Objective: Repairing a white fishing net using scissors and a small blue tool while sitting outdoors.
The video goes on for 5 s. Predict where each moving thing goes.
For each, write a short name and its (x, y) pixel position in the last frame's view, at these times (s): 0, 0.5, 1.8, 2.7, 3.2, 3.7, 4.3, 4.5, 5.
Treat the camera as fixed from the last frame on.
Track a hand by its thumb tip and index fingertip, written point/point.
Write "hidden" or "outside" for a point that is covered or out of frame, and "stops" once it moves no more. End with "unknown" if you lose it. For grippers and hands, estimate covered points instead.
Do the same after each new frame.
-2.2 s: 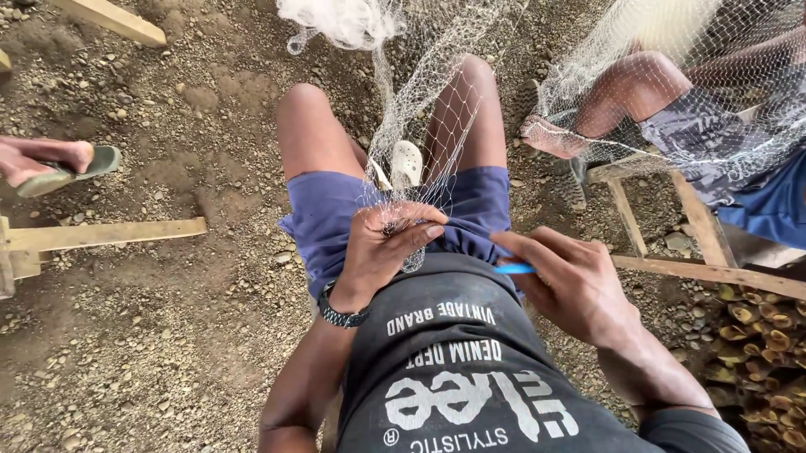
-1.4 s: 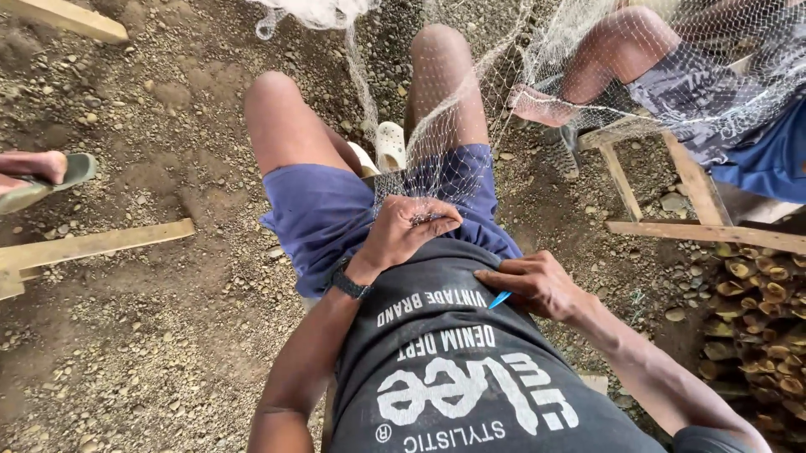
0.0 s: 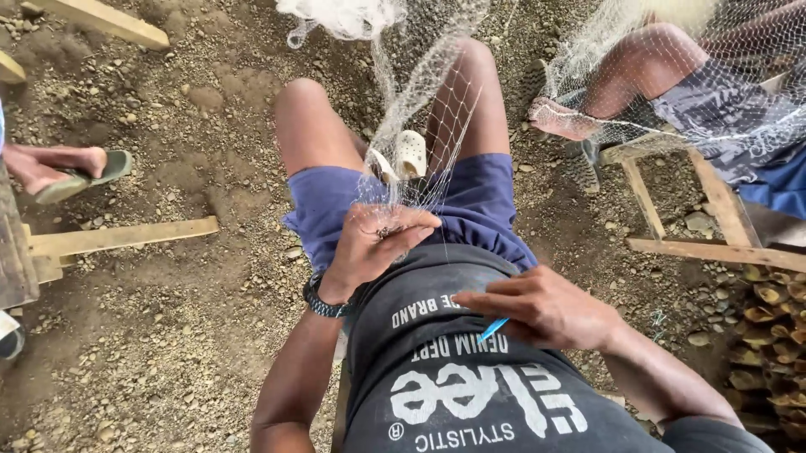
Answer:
white fishing net: (422, 123) (427, 125) (423, 128) (453, 132) (424, 114) stops
blue netting needle: (500, 323) (514, 192) (664, 348) (539, 309) (549, 232) (492, 194) (473, 199) (481, 190) (471, 199)
left hand: (432, 229)/(441, 222) (436, 243)/(443, 236) (442, 238)/(443, 220) (460, 231)/(464, 227) (437, 217)/(446, 192) (447, 215)/(454, 196) (451, 220)/(456, 192) (450, 220)/(454, 191) (452, 222)/(454, 202)
right hand: (487, 324)/(456, 304) (485, 222)/(487, 194) (619, 310)/(618, 316) (520, 304)/(502, 295) (530, 227)/(517, 206) (485, 202)/(492, 175) (462, 209)/(483, 186) (468, 198)/(494, 179) (461, 205)/(486, 186)

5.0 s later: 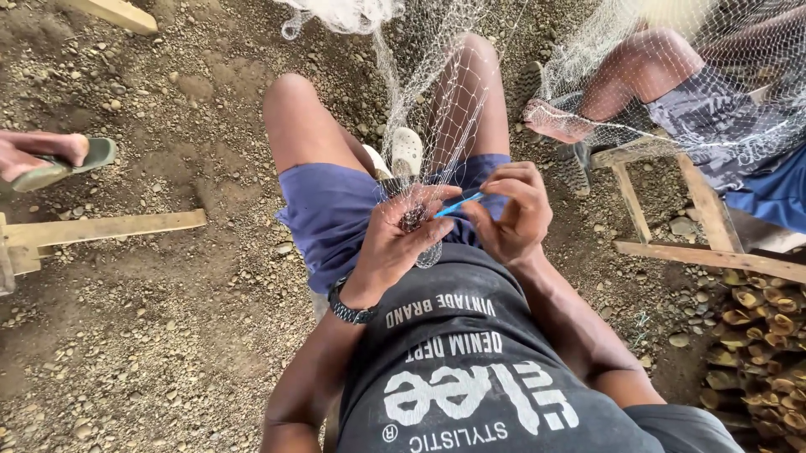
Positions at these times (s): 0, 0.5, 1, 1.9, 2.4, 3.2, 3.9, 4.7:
white fishing net: (435, 113) (437, 113) (425, 107) (430, 118) (430, 125) stops
blue netting needle: (475, 199) (470, 210) (471, 221) (558, 242) (495, 309) (469, 210) (481, 263) (512, 280)
left hand: (456, 221)/(458, 201) (459, 228)/(461, 216) (415, 203)/(432, 198) (435, 231)/(435, 218) (445, 239)/(446, 232) (426, 243)/(427, 242) (435, 237)/(439, 234) (430, 236)/(433, 234)
right hand: (464, 205)/(489, 186) (467, 222)/(488, 191) (448, 236)/(434, 215) (551, 240)/(529, 228) (486, 313)/(450, 291) (466, 230)/(468, 207) (471, 289)/(462, 269) (492, 273)/(475, 261)

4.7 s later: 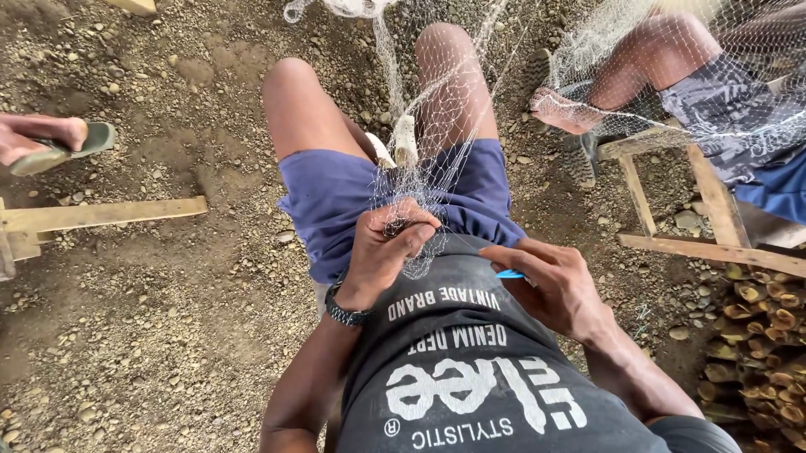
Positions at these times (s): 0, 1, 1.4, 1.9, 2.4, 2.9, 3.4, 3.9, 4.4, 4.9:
white fishing net: (438, 120) (449, 121) (450, 119) (451, 121) (451, 122) (420, 122) (440, 117) (436, 119) (457, 132) (429, 120)
blue netting needle: (518, 274) (519, 306) (530, 298) (476, 283) (462, 281) (479, 278) (454, 314) (517, 181) (449, 255) (542, 325)
left hand: (434, 229)/(438, 227) (446, 231)/(448, 229) (442, 226)/(447, 223) (446, 232)/(449, 228) (443, 232)/(446, 228) (404, 218)/(428, 211) (448, 240)/(449, 226) (429, 234)/(440, 232) (435, 258)/(444, 254) (431, 238)/(434, 230)
right hand: (497, 266)/(480, 254) (506, 298)/(489, 288) (515, 288)/(497, 277) (469, 278)/(441, 267) (464, 280)/(434, 267) (477, 268)/(450, 256) (450, 339)/(408, 284) (484, 195)/(475, 192) (424, 276)/(416, 265) (510, 309)/(514, 290)

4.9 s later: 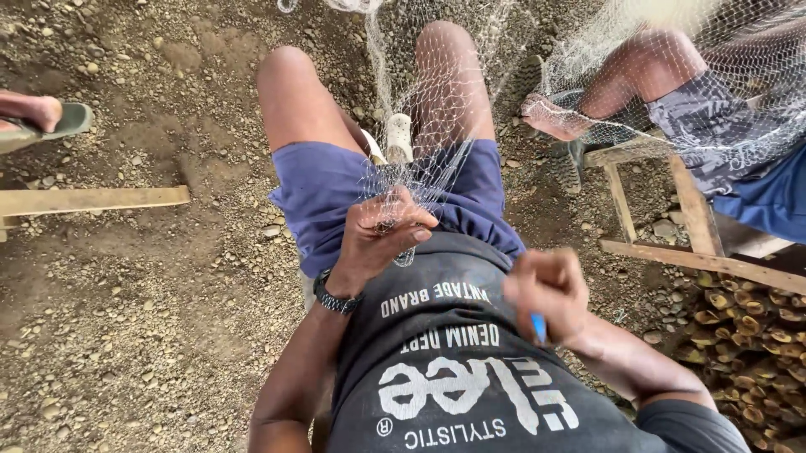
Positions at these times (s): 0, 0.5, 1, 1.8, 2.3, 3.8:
white fishing net: (435, 113) (431, 111) (445, 112) (445, 120) (455, 126) (407, 101)
blue netting needle: (538, 322) (503, 291) (472, 288) (495, 219) (444, 243) (498, 230)
left hand: (432, 232)/(435, 224) (434, 219)/(436, 215) (437, 221)/(437, 217) (424, 250)/(430, 252) (431, 246)/(429, 259) (402, 195)/(424, 180)
right hand: (507, 306)/(511, 287) (488, 280)/(470, 268) (475, 283)/(450, 270) (492, 225)/(489, 211) (456, 272)/(446, 240) (477, 210)/(470, 189)

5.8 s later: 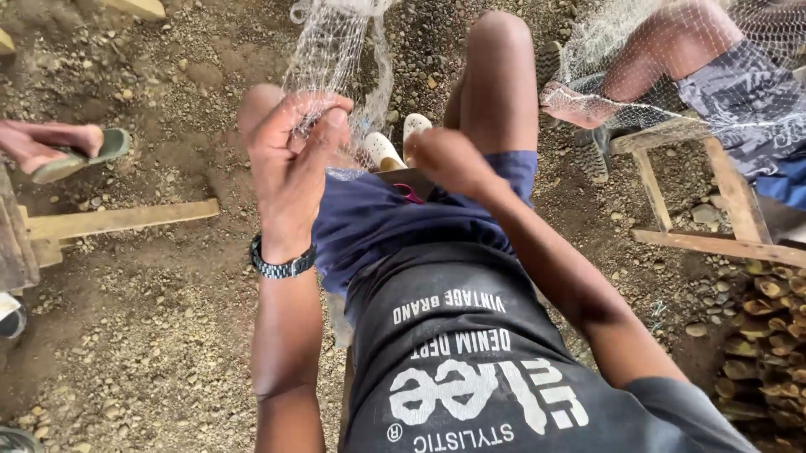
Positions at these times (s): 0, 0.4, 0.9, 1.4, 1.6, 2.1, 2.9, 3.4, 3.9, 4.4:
white fishing net: (325, 76) (347, 76) (350, 91) (360, 102) (357, 106) (428, 108) (534, 94) (508, 107) stops
pink-handled scissors: (407, 193) (425, 183) (448, 172) (466, 242) (469, 240) (546, 209) (503, 231) (499, 235) (492, 234) (493, 234)
left hand: (341, 115)/(344, 103) (360, 139)/(359, 123) (375, 182)/(363, 151) (358, 202)/(353, 178) (364, 212)/(361, 193) (419, 245)/(427, 227) (498, 279)/(505, 267) (484, 270)/(489, 258) (477, 269)/(477, 243) (478, 266)/(482, 253)
right hand: (401, 158)/(409, 162) (400, 198)/(391, 190) (453, 170)/(447, 154) (488, 260)/(480, 232) (487, 256)/(471, 239) (519, 247)/(525, 216) (485, 245)/(501, 210) (487, 240)/(500, 208) (478, 239)/(490, 206) (478, 236)/(489, 206)

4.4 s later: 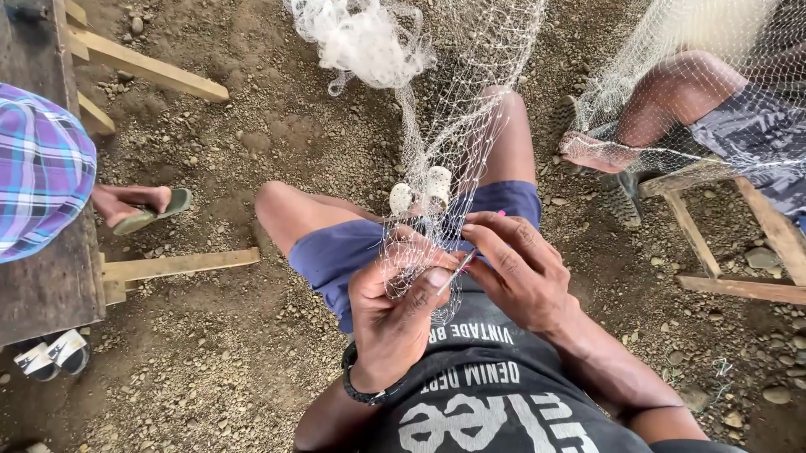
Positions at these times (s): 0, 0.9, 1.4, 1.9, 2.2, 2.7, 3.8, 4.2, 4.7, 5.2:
white fishing net: (451, 141) (439, 146) (447, 151) (441, 152) (440, 152) (440, 154) (426, 152) (425, 152) (424, 152) (422, 159)
pink-handled scissors: (472, 255) (476, 262) (469, 256) (468, 253) (467, 252) (466, 252) (470, 256) (490, 238) (519, 217) (488, 223)
left hand: (440, 274)/(448, 266) (436, 265)/(439, 242) (445, 263)/(449, 249) (444, 261)/(448, 251) (443, 256)/(450, 245) (444, 261)/(447, 247) (429, 253)/(424, 238) (406, 242)/(407, 226) (336, 207)/(393, 225) (423, 253)/(429, 253)
right hand: (459, 258)/(465, 229) (456, 267)/(470, 231) (458, 248)/(463, 226) (460, 244)/(461, 225) (461, 247)/(460, 226) (459, 244)/(457, 228) (466, 317)/(444, 246) (484, 307)/(465, 237) (530, 296)/(487, 224) (506, 295)/(464, 228)

